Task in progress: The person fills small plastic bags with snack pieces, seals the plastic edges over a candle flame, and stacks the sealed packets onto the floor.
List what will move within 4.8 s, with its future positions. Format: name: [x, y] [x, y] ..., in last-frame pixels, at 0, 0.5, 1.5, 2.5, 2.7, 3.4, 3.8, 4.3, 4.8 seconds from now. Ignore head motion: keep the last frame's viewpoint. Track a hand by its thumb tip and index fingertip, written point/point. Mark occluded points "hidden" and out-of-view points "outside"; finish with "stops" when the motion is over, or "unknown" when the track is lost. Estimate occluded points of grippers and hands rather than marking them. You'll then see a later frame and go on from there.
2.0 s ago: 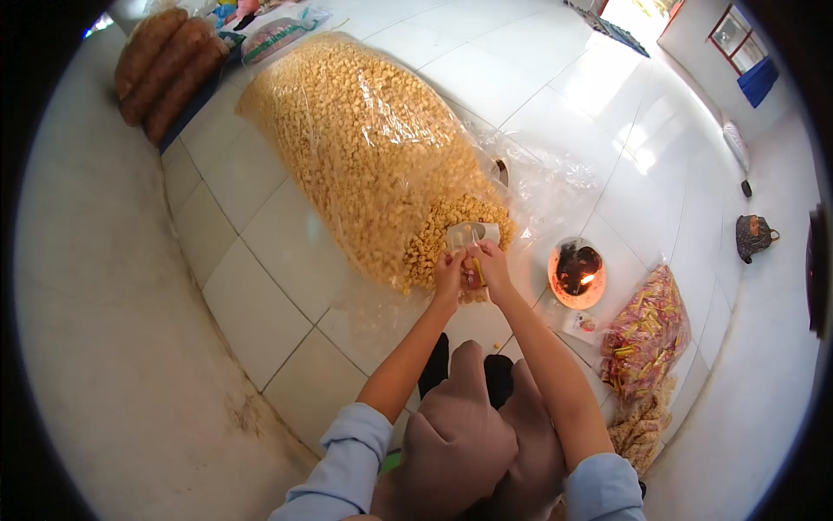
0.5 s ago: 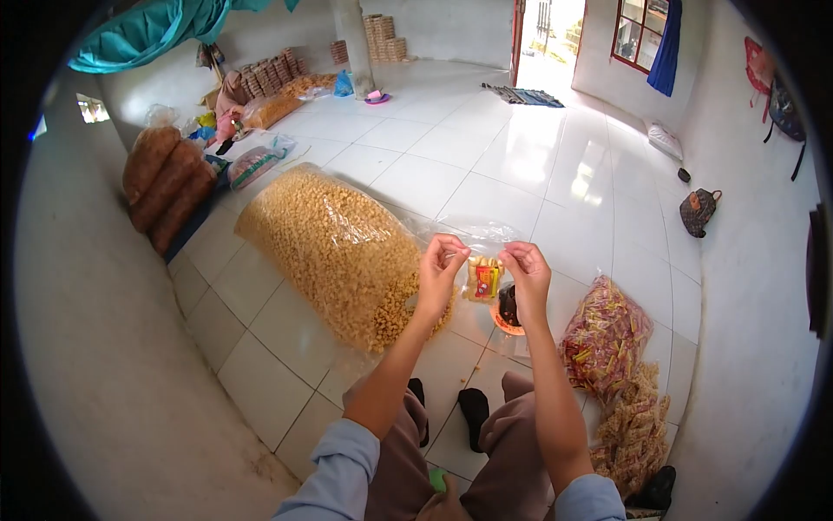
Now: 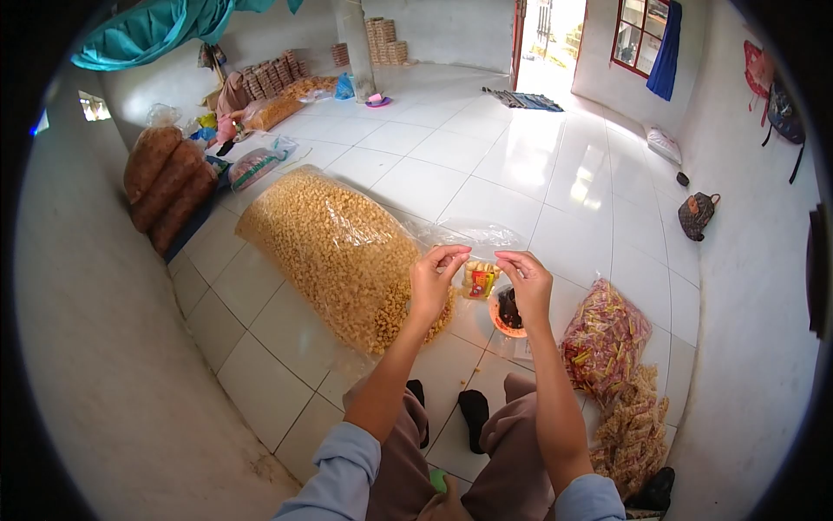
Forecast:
small clear snack packet with red and yellow label: [480, 277] [451, 272] [467, 281] [520, 344] [520, 346] [519, 335] [522, 334] [524, 331] [528, 329]
left hand: [464, 257]/[465, 249] [442, 254]/[440, 250] [453, 259]/[451, 252] [517, 325]/[516, 329] [516, 329]/[514, 333] [507, 323]/[506, 327] [507, 321]/[508, 325] [510, 318]/[510, 323] [514, 318]/[515, 322]
right hand: [500, 263]/[500, 254] [516, 261]/[517, 257] [489, 262]/[491, 258] [530, 325]/[529, 325] [529, 327]/[529, 328] [522, 320]/[520, 323] [524, 319]/[522, 320] [527, 316]/[526, 317] [533, 314]/[533, 315]

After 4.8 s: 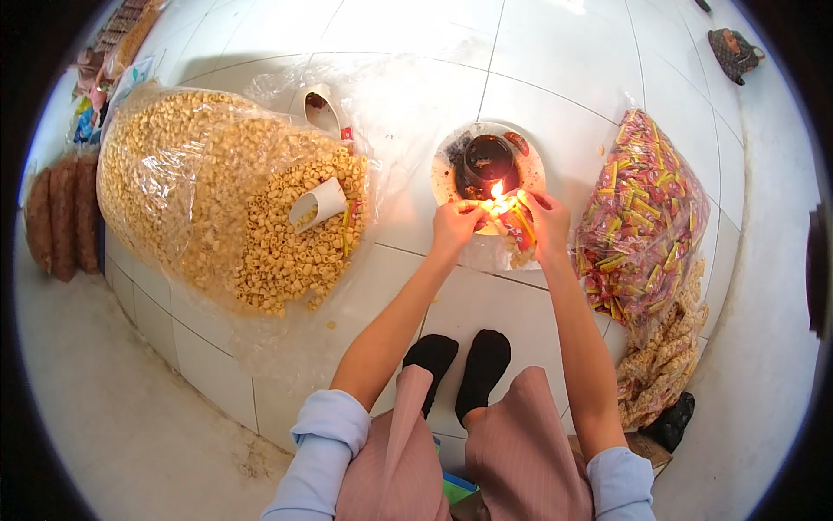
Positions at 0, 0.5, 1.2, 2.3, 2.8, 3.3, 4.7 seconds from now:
small clear snack packet with red and yellow label: [515, 228] [511, 257] [496, 259] [501, 240] [504, 234] [512, 233] outside
left hand: [484, 208]/[487, 212] [492, 266]/[489, 257] [486, 243]/[485, 237] [473, 212]/[474, 211] [475, 208]/[474, 206] [487, 205]/[484, 203] unknown
right hand: [524, 196]/[523, 192] [551, 246]/[552, 234] [515, 248]/[511, 239] [508, 207]/[504, 207] [512, 201]/[508, 200] [523, 198]/[520, 199] unknown

